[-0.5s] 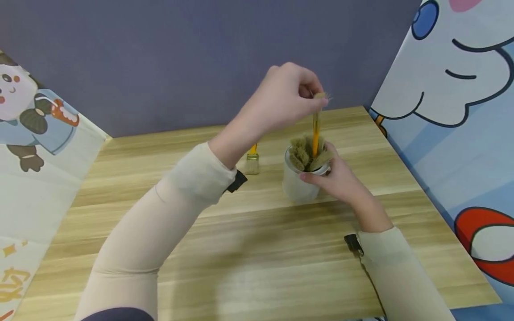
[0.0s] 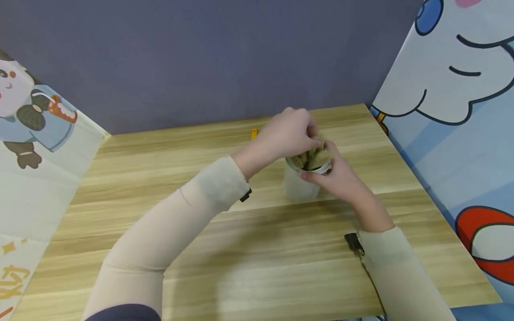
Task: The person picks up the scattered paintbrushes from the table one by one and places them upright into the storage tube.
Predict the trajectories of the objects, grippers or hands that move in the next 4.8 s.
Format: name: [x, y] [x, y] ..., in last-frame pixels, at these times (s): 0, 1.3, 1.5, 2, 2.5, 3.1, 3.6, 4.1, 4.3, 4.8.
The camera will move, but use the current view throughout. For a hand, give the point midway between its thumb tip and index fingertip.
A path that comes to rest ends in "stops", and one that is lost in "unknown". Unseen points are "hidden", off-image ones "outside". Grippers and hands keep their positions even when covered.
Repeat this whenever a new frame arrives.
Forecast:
paintbrush with yellow handle: [255, 136] [255, 136] [255, 136] [255, 136] [249, 145] [254, 146] [247, 143] [237, 122] [238, 118] [252, 106]
left hand: [320, 141] [298, 128] [279, 126] [256, 152] [261, 156] [258, 165] [251, 155] [238, 123] [238, 118] [253, 107]

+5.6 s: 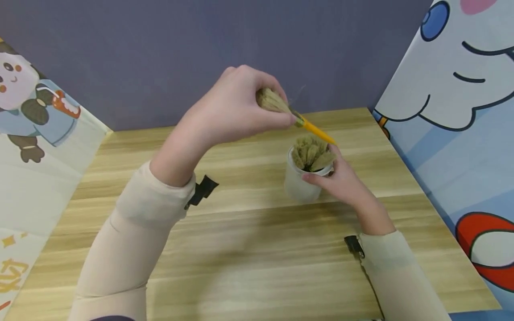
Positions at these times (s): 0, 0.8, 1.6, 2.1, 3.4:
paintbrush with yellow handle: [298, 119] [296, 144] hidden hidden hidden
left hand: [290, 115] [284, 137] [313, 165] [318, 164] [310, 159]

